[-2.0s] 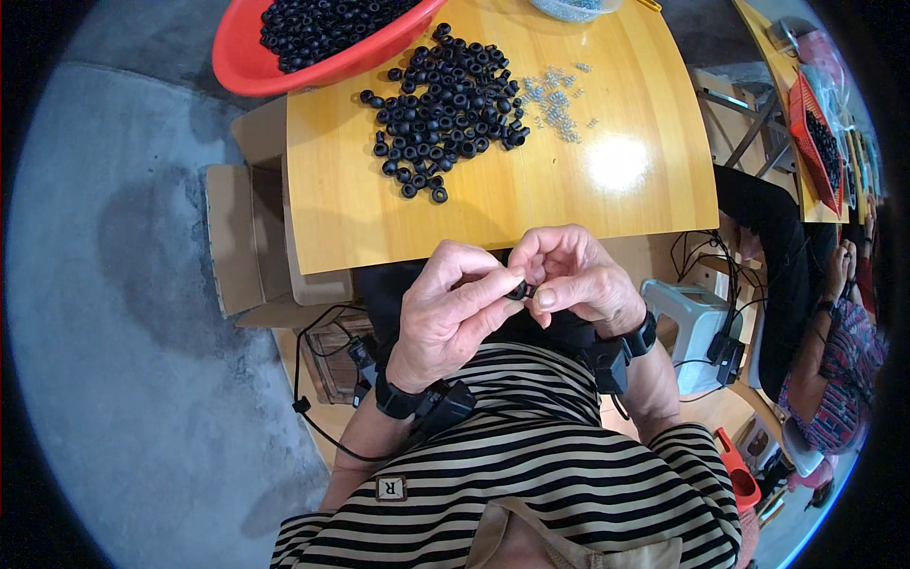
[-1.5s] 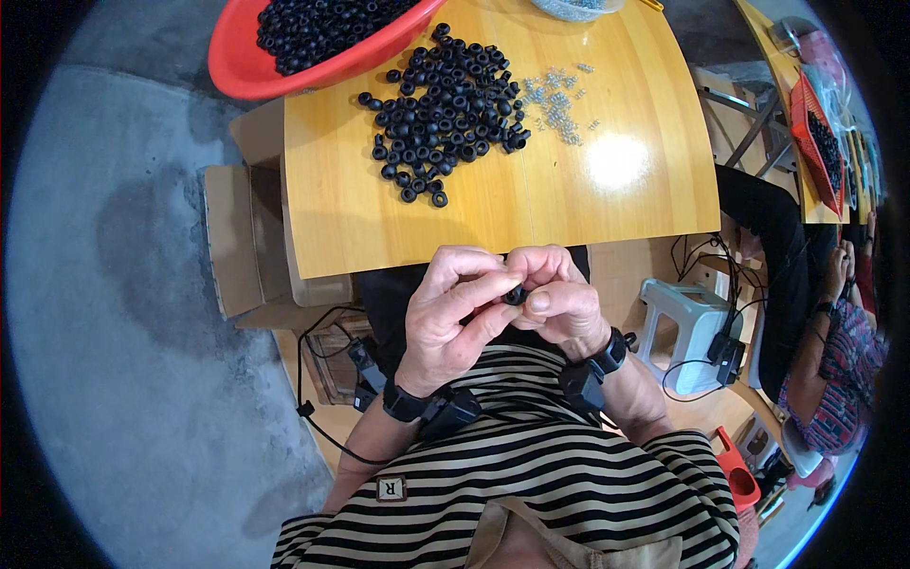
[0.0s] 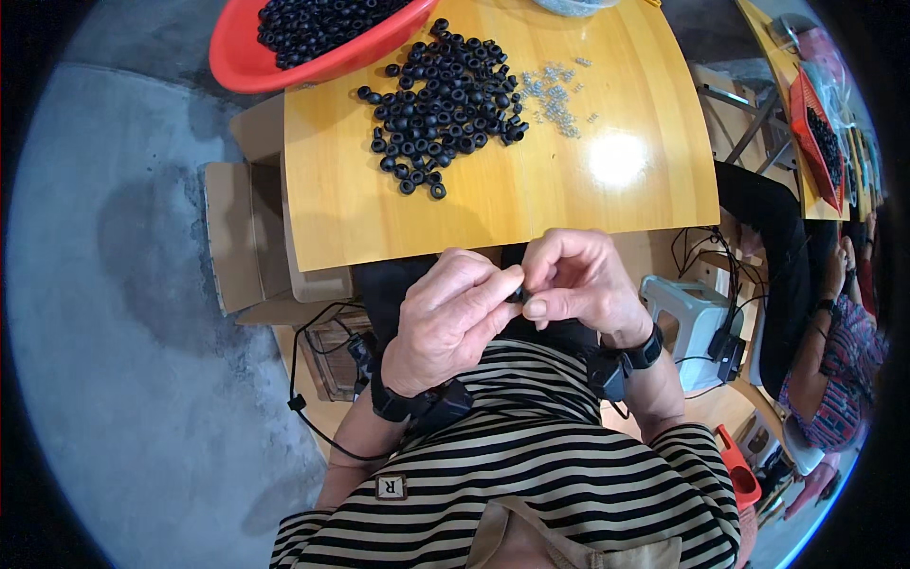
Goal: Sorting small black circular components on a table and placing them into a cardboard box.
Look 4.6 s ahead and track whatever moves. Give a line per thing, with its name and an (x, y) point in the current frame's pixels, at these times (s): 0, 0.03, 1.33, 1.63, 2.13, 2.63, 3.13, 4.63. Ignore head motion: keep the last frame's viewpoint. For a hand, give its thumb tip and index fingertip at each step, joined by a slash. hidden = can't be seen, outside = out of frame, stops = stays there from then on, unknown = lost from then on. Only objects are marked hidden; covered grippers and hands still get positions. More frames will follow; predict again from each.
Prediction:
small black round plastic component: (518, 294) (521, 296) hidden hidden hidden hidden (466, 264) (313, 179)
pile of black round components: (445, 107) (445, 107) (445, 107) (445, 107) (445, 107) (445, 107) (445, 107) (467, 96)
left hand: (512, 304)/(521, 268) (515, 306)/(524, 269) (511, 308)/(517, 283) (513, 303)/(518, 274) (516, 309)/(514, 281) (509, 296)/(504, 270) (465, 273)/(459, 247) (437, 114)/(402, 84)
right hand: (525, 306)/(530, 287) (527, 307)/(531, 285) (498, 314)/(501, 307) (499, 307)/(516, 304) (504, 305)/(503, 305) (491, 282)/(504, 293) (480, 251)/(476, 283) (545, 117)/(563, 62)

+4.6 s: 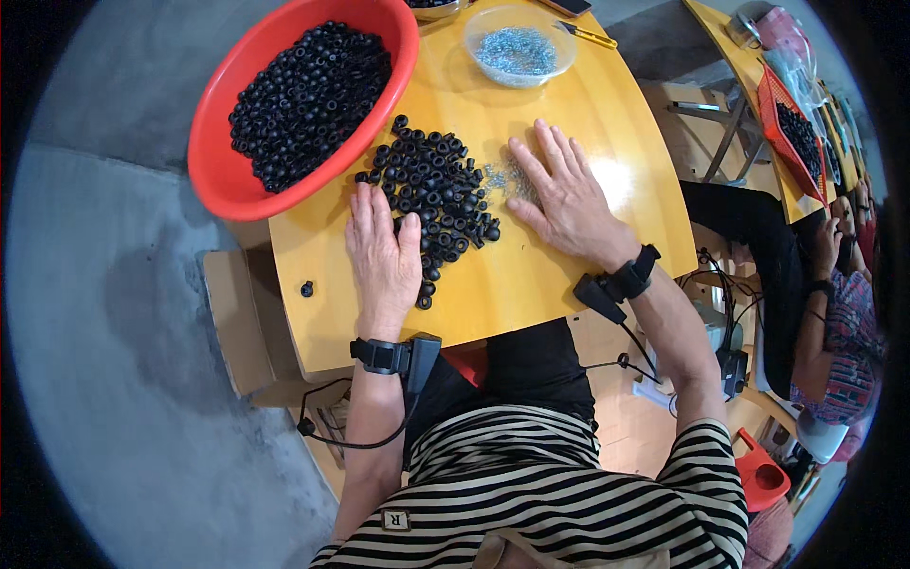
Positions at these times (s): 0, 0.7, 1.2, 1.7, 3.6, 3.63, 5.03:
pile of black round components: (435, 195) (452, 206) (456, 200) (462, 200) (456, 194) stops
pile of small metal springs: (508, 181) (509, 161) (518, 155) (517, 155) (503, 161) (499, 160) (539, 184)
left hand: (410, 217)/(374, 187) (390, 198)/(352, 180) (425, 198)/(385, 170) (443, 232)/(403, 199) (530, 306)/(520, 252) (532, 307)/(525, 254) (518, 300)/(513, 250)
right hand: (513, 201)/(523, 141) (510, 181)/(522, 123) (534, 179)/(546, 128) (529, 192)/(544, 141) (529, 202)/(523, 148) (522, 193)/(514, 140) (554, 219)/(558, 163)

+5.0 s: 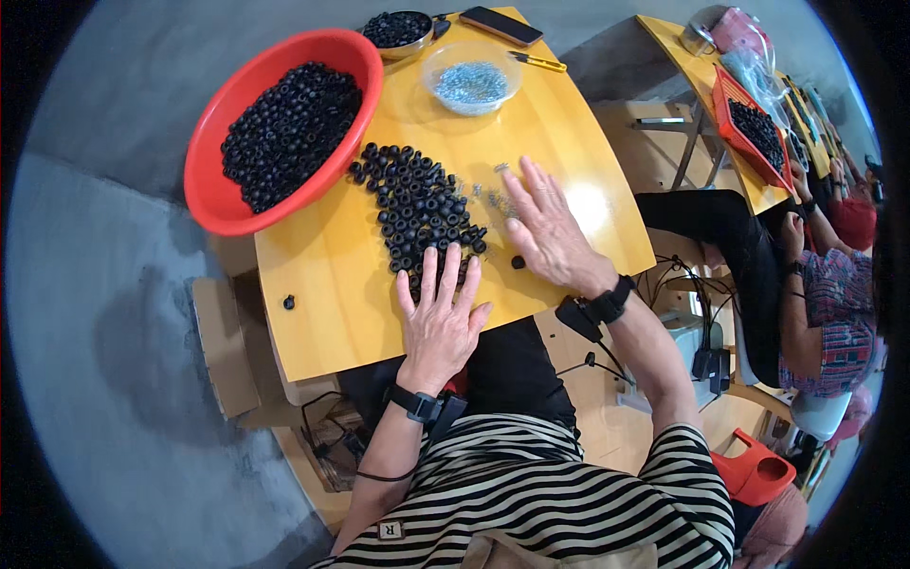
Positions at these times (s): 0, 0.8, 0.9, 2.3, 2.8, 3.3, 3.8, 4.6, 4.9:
small black round plastic component: hidden (473, 284) (474, 285) (438, 335) (443, 350) (447, 356) (424, 363) (391, 374) (379, 370)
pile of small metal springs: (493, 198) (515, 216) stops
small metal spring: hidden hidden hidden hidden (452, 348) hidden hidden (392, 372) (381, 369)
left hand: (482, 306)/(474, 260) (404, 336)/(393, 314) (420, 339)/(411, 320) (439, 349)/(436, 323) (448, 367)/(439, 338) (451, 366)/(443, 342) (452, 382)/(445, 359) (393, 386)/(388, 363) (383, 382)/(376, 360)
right hand: (509, 228)/(510, 178) (475, 296)/(482, 283) (478, 295)/(484, 280) (500, 248)/(506, 243) (462, 346)/(460, 344) (455, 352)/(457, 348) (445, 368)/(451, 376) (563, 411)/(556, 383) (552, 421)/(555, 407)

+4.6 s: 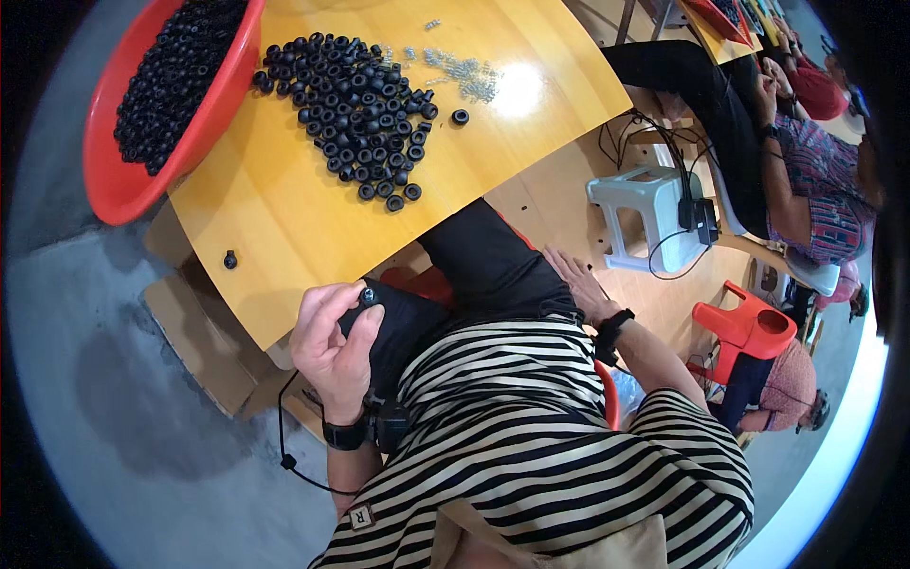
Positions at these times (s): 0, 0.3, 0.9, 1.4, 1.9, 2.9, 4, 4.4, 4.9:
small black round plastic component: (367, 297) (353, 298) (339, 290) (399, 274) (398, 262) hidden (434, 256) (428, 273) (426, 262)
small metal spring: (368, 294) (354, 295) (340, 287) (399, 270) (398, 259) hidden (438, 252) (430, 270) (429, 260)
small black plastic plunger: hidden hidden hidden hidden hidden (441, 119) (439, 218) (430, 236) (443, 247)
left hand: (374, 311)/(359, 285) (362, 311)/(344, 288) (349, 302)/(329, 279) (412, 285)/(385, 263) (412, 275)/(390, 253) unknown
right hand: (560, 284)/(544, 257) (552, 298)/(550, 282) (591, 380)/(591, 357) (576, 251)/(571, 242) (399, 213)/(405, 181) (453, 140)/(448, 108) (450, 212)/(435, 204) (445, 243)/(429, 224) (454, 251)/(441, 237)

